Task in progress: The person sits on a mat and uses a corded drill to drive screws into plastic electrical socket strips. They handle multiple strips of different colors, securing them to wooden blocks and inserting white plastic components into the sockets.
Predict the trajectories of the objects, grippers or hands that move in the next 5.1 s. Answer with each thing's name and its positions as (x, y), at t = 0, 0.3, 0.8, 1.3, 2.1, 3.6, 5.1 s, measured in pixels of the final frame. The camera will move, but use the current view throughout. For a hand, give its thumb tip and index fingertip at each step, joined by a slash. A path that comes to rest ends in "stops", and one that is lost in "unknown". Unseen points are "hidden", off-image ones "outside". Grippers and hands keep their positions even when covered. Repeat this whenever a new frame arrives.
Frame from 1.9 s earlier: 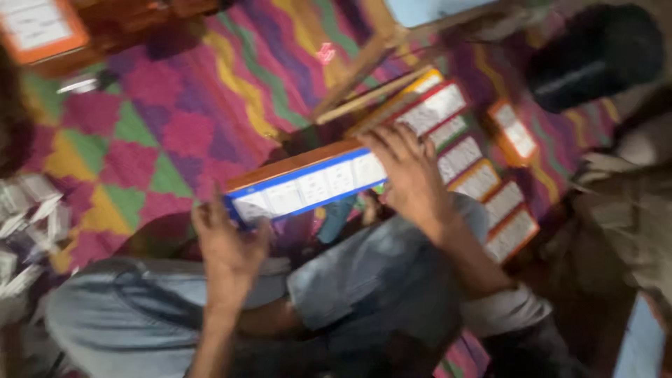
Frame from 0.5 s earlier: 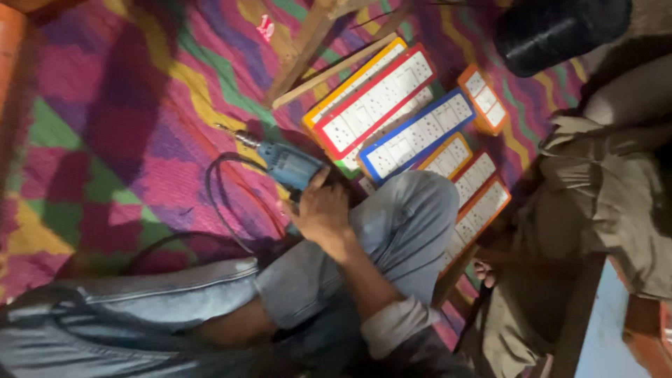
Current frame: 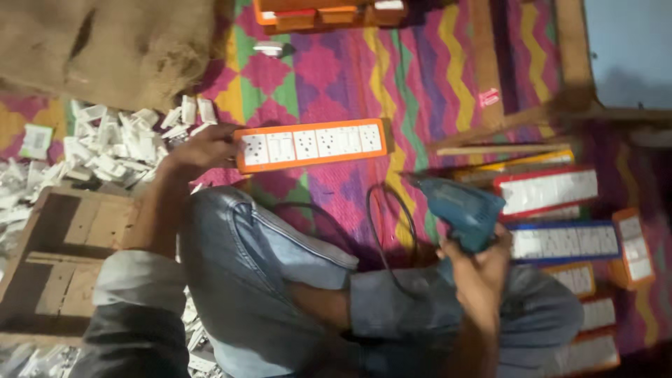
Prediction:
teal corded drill: (460, 208) (409, 222) (386, 202) (358, 205) (353, 203) (316, 205) (297, 200)
orange-framed socket panel: (312, 145) (285, 135) (255, 146) (258, 148) (259, 149) (268, 148) (259, 147)
long wooden socket box: (315, 152) (301, 140) (285, 159) (298, 153) stops
left hand: (238, 145)/(248, 137) (316, 157)/(313, 109) (325, 172)/(325, 131) (332, 153)/(338, 136) (333, 153)/(339, 133) (308, 146)/(313, 130) (311, 153)/(319, 135)
right hand: (441, 239)/(469, 221) (390, 251)/(425, 226) (378, 251)/(388, 222) (357, 252)/(367, 221) (351, 239)/(358, 222) (328, 250)/(341, 213) (320, 252)/(335, 194)

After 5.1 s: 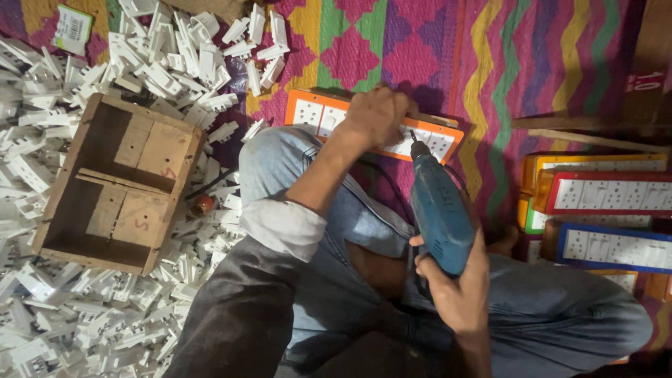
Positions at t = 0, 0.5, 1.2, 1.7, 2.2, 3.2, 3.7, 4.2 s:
teal corded drill: (440, 212) (437, 209) (512, 215) (474, 169) (479, 183) stops
orange-framed socket panel: (374, 126) (374, 125) (372, 143) (371, 143) (370, 136) (368, 134) (374, 137) (373, 139)
left hand: (400, 131)/(412, 111) (397, 125)/(402, 107) (402, 146)/(410, 132) (391, 161)/(393, 143) (395, 158)/(412, 134) (394, 160)/(416, 125) (399, 159)/(417, 126) (398, 162)/(413, 132)
right hand: (425, 258)/(453, 198) (425, 256)/(462, 191) (502, 249)/(572, 197) (476, 192)/(510, 150) (476, 204)/(510, 162) (456, 150)/(467, 144) (425, 163)/(425, 151) (428, 167)/(428, 159)

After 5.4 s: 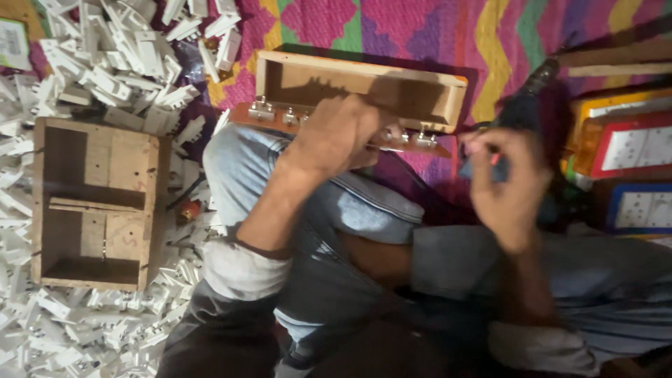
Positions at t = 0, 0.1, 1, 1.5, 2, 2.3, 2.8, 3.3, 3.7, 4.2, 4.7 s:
orange-framed socket panel: (340, 129) (341, 129) (601, 282) (483, 274) (455, 268) (452, 252) (450, 245) (450, 241) (449, 239) (446, 252) (437, 251)
left hand: (375, 157)/(394, 130) (375, 157)/(393, 133) (588, 310)/(591, 278) (465, 291)/(478, 259) (454, 256)/(451, 240) (448, 234)/(443, 219) (447, 218)/(435, 200) (443, 209)/(440, 200) (445, 218)/(443, 203) (435, 207)/(438, 188) (424, 203)/(444, 197)
right hand: (476, 147)/(481, 146) (512, 154)/(519, 151) (544, 335)/(610, 300) (461, 295)/(493, 261) (459, 273)/(470, 226) (456, 256)/(466, 212) (453, 251)/(459, 208) (454, 246)/(460, 205) (469, 241)/(471, 210) (547, 263)/(553, 241) (537, 276)/(542, 263)

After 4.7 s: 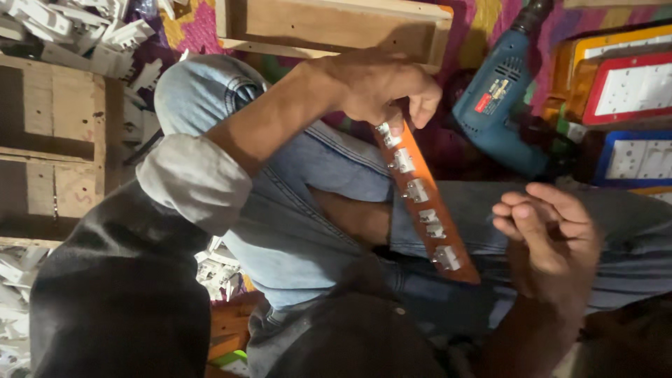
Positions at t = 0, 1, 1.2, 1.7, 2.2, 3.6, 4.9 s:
teal corded drill: (496, 92) (496, 92) (496, 92) (496, 92) (496, 92) (496, 92) (501, 136)
orange-framed socket panel: (414, 184) (412, 213) (421, 211) (420, 205) (427, 200) (407, 181) (363, 17)
left hand: (399, 130)/(421, 121) (358, 216)/(330, 189) (373, 218)/(348, 200) (373, 215)/(372, 198) (373, 215)/(373, 197) (434, 206)/(396, 92) (403, 13)/outside
right hand: (525, 207)/(530, 192) (390, 229)/(394, 214) (394, 222)/(392, 207) (400, 223)/(398, 206) (422, 228)/(409, 209) (459, 259)/(459, 241) (471, 225)/(476, 171)

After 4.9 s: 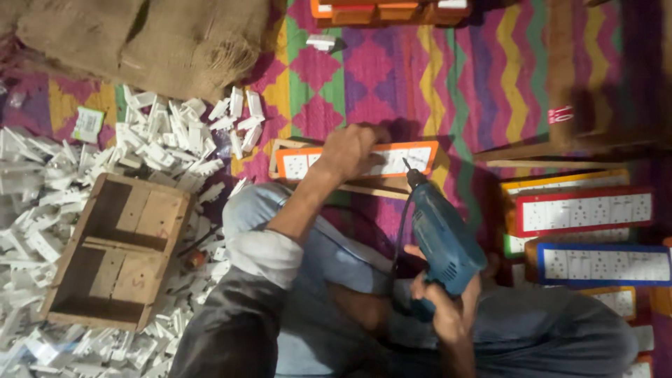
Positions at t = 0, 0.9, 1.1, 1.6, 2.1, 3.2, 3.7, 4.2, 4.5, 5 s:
teal corded drill: (444, 236) (419, 236) (417, 236) (421, 233) (392, 236) (354, 233) (354, 232) (355, 234) (352, 231) (343, 233)
left hand: (379, 162)/(381, 146) (370, 160)/(377, 146) (370, 161)/(376, 147) (367, 159)/(374, 147) (339, 152)/(350, 147) (332, 155)/(326, 149) (331, 154)/(326, 147) (332, 154)/(326, 147) (332, 154)/(326, 148) (331, 151)/(310, 139)
right hand: (429, 287)/(428, 250) (408, 281)/(421, 235) (405, 280)/(424, 225) (410, 277)/(413, 245) (383, 280)/(398, 221) (348, 271)/(362, 208) (346, 273)/(361, 207) (347, 273)/(363, 208) (344, 269)/(361, 204) (339, 269)/(350, 205)

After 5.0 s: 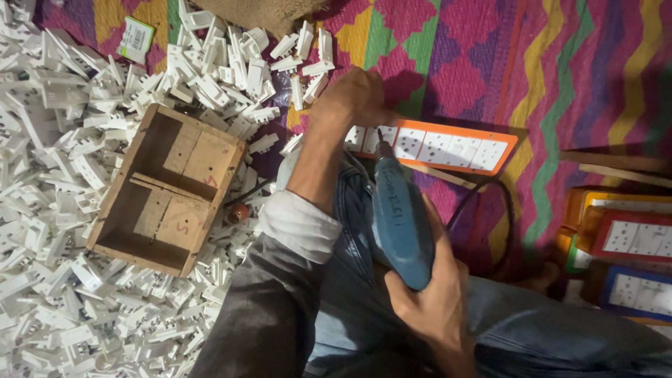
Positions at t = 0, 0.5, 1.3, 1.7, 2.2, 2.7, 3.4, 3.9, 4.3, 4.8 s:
teal corded drill: (402, 223) (400, 218) (379, 219) (379, 216) (482, 266) (586, 320) (537, 315) (546, 316) (536, 313) (532, 315)
orange-framed socket panel: (423, 144) (426, 145) (423, 145) (429, 144) (440, 127) (539, 145) (534, 135) (535, 141) stops
left hand: (397, 120)/(374, 100) (399, 122)/(374, 98) (371, 121)/(361, 110) (376, 120)/(360, 105) (405, 69)/(416, 64) (623, 97)/(647, 51) (517, 112)/(522, 97) (518, 119)/(520, 108) (514, 137)/(517, 117) (503, 139)/(508, 118)
right hand: (398, 267)/(427, 200) (395, 264)/(426, 195) (381, 265)/(409, 190) (377, 262)/(409, 185) (496, 291)/(500, 241) (528, 351)/(564, 311) (487, 340)/(583, 298) (487, 341)/(589, 299) (483, 341)/(582, 297) (482, 342)/(576, 294)

